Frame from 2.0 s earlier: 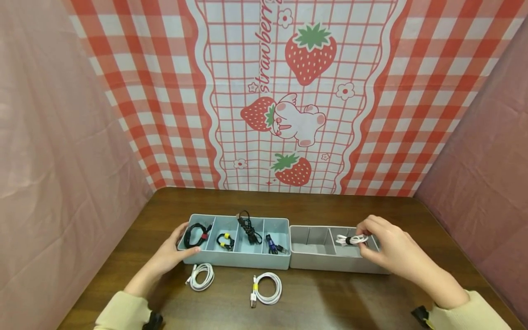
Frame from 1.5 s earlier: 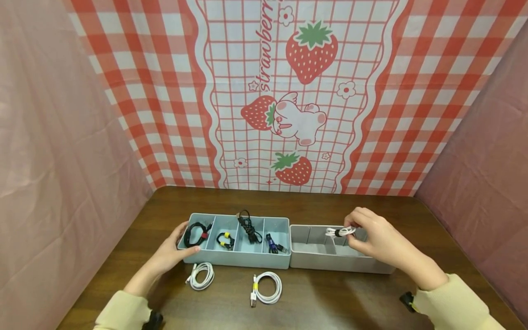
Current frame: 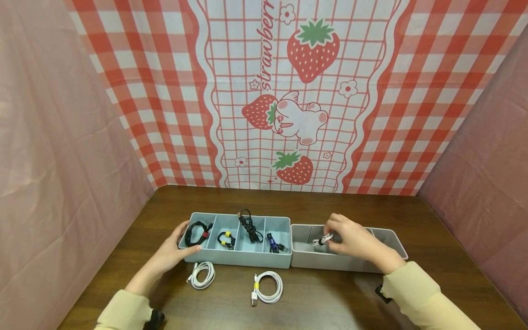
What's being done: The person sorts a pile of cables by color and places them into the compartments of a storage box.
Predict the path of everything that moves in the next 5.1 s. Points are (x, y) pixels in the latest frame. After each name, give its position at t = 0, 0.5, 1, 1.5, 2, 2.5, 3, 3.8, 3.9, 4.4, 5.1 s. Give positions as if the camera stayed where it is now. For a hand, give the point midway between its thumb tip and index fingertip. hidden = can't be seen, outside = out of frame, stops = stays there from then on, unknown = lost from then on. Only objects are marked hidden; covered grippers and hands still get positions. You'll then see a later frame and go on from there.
small white cable with black tie: (324, 239) (323, 242) (324, 243) (314, 246) stops
right hand: (331, 238) (328, 239) (330, 235) (333, 234) (330, 233) (327, 239) (320, 246) (302, 259) (300, 262) (293, 272) (287, 280)

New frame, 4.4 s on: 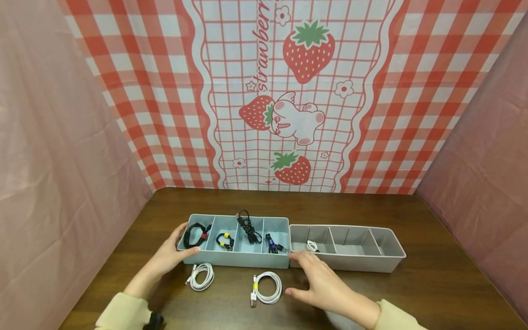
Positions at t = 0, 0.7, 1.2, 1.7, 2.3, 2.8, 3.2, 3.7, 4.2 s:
coiled white cable with yellow tie: (266, 287) (266, 287) (266, 287) (266, 288) (270, 292) (274, 290) (279, 289) (286, 284) (293, 280)
right hand: (292, 272) (286, 281) (279, 286) (275, 287) (278, 293) (282, 287) (286, 285) (294, 281) (300, 276)

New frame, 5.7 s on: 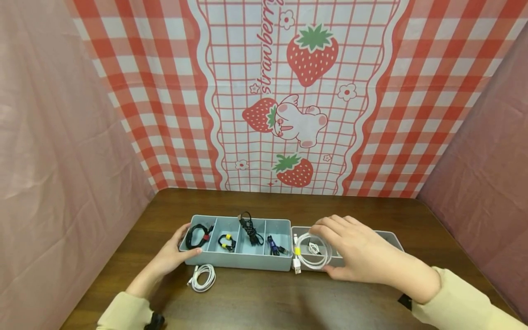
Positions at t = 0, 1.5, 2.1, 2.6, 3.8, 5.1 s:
coiled white cable with yellow tie: (313, 252) (347, 230) (353, 227) (357, 227) (363, 237) (366, 243)
right hand: (321, 249) (356, 230) (362, 227) (364, 227) (370, 237) (370, 243)

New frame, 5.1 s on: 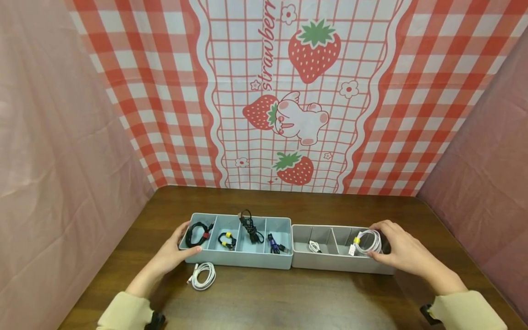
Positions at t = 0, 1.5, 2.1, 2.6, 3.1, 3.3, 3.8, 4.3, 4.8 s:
right hand: (371, 242) (369, 243) (372, 241) (370, 236) (363, 229) (361, 226) (354, 219) (342, 214) (328, 210)

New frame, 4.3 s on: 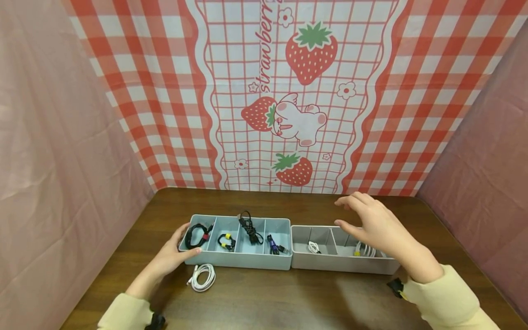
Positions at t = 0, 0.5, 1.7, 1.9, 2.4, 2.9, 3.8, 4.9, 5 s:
right hand: (340, 214) (326, 211) (277, 234) (268, 241) (252, 257) (236, 268) (220, 289) stops

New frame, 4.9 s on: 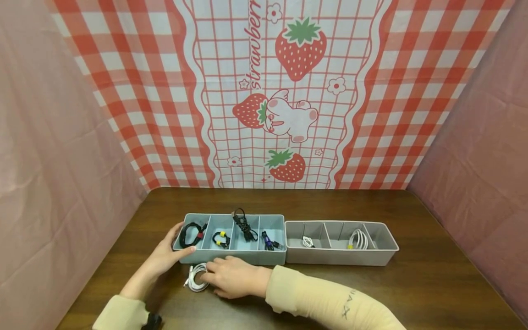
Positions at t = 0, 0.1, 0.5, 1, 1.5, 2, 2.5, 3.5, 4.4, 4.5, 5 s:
plain coiled white cable: (197, 277) (199, 279) (209, 284) (215, 283) (222, 285) (228, 285) (234, 277) (252, 259) (274, 239) (279, 237) (292, 229)
right hand: (215, 285) (218, 284) (224, 283) (228, 281) (233, 278) (239, 273) (245, 267) (261, 250) (284, 233) (287, 231) (302, 223)

